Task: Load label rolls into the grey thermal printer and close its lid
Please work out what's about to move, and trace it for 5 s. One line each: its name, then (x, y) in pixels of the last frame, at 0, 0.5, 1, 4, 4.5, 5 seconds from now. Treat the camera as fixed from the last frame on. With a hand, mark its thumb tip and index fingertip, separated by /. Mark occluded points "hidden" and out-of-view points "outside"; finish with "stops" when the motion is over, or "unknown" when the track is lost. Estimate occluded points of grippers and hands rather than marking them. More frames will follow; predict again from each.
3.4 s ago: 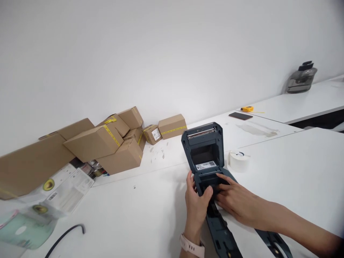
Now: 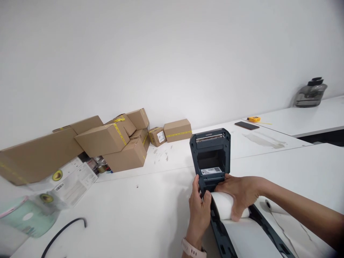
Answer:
grey thermal printer with hinged lid: (221, 189) (222, 191) (236, 199) (239, 220) (240, 214) (241, 207)
left hand: (206, 189)/(198, 175) (210, 190)/(200, 178) (189, 183)/(192, 177) unknown
right hand: (237, 226)/(215, 200) (220, 186)/(214, 179) (257, 156)/(238, 154) (263, 253)/(244, 232) unknown

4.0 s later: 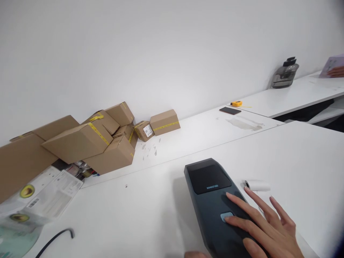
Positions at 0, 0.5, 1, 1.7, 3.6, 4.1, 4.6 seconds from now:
grey thermal printer with hinged lid: (220, 208) (220, 204) (220, 199) (206, 180) (209, 181) (209, 183) (209, 185)
large white label roll: (210, 194) (210, 194) (210, 194) (210, 194) (231, 165) stops
small white paper roll: (256, 186) (256, 186) (256, 186) (256, 186) (256, 186) (238, 183) (214, 179)

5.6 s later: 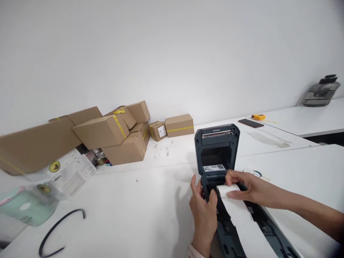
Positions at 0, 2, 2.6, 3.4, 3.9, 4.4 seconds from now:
grey thermal printer with hinged lid: (226, 188) (260, 232) (268, 245) (269, 253) (250, 237) (255, 240)
small white paper roll: (228, 191) hidden (263, 241) (242, 214) (249, 222) (242, 202)
right hand: (227, 194)/(235, 189) (301, 233)/(273, 208) (306, 213)/(268, 187) (296, 192)/(260, 174) (287, 179)/(254, 166) (289, 179)/(254, 166)

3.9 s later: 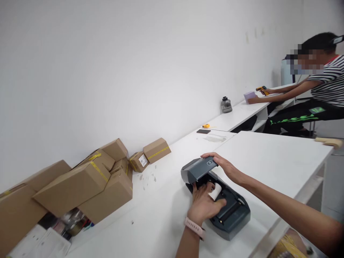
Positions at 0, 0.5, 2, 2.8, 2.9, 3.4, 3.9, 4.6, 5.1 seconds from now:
grey thermal printer with hinged lid: (215, 197) (217, 196) (216, 186) (215, 192) (216, 194) (217, 196) (217, 193) (216, 189) (215, 191)
small white paper roll: (215, 191) (211, 184) hidden hidden hidden hidden hidden hidden hidden
left hand: (225, 198)/(219, 188) (213, 190)/(213, 180) unknown
right hand: (213, 157)/(203, 158) (213, 156)/(203, 158) (234, 188)/(221, 180) (243, 203)/(230, 194) (241, 200)/(230, 196) (235, 197)/(228, 187) (235, 196)/(228, 183) (234, 196)/(223, 193) (230, 202)/(219, 192)

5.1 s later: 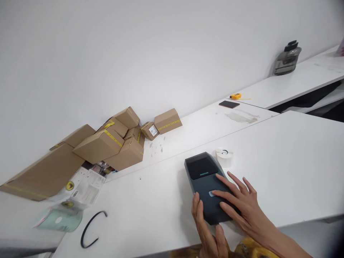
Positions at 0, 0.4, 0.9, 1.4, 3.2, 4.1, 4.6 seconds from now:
grey thermal printer with hinged lid: (210, 188) (210, 187) (206, 177) (205, 176) stops
large white label roll: (224, 158) (224, 158) (224, 158) (224, 158) (224, 158) (212, 171) (206, 178)
small white paper roll: hidden hidden (208, 184) (208, 184) (239, 171) (234, 171) (234, 171)
left hand: (211, 223)/(199, 202) (186, 197)/(180, 181) (196, 175)/(188, 167) (195, 172)/(188, 165) (190, 173)/(183, 163) (191, 172)/(179, 165) (190, 173)/(179, 167)
right hand: (223, 203)/(213, 191) (226, 191)/(222, 169) (192, 127)/(192, 118) (199, 164)/(198, 167) (239, 173)/(236, 167) unknown

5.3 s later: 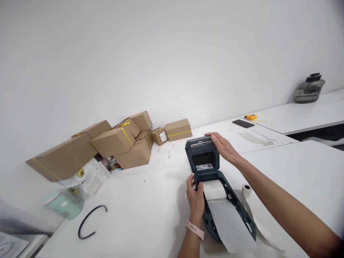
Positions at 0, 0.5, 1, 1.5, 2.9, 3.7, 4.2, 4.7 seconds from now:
grey thermal printer with hinged lid: (216, 188) (223, 194) (221, 200) (222, 200) (222, 201) (221, 200) (221, 200) (222, 203)
right hand: (212, 135)/(205, 136) (242, 187)/(225, 176) (252, 231)/(237, 216) (219, 188)/(223, 197) (255, 231)/(236, 210) (237, 225)/(225, 208) (229, 219)/(223, 209) (254, 228)/(246, 204)

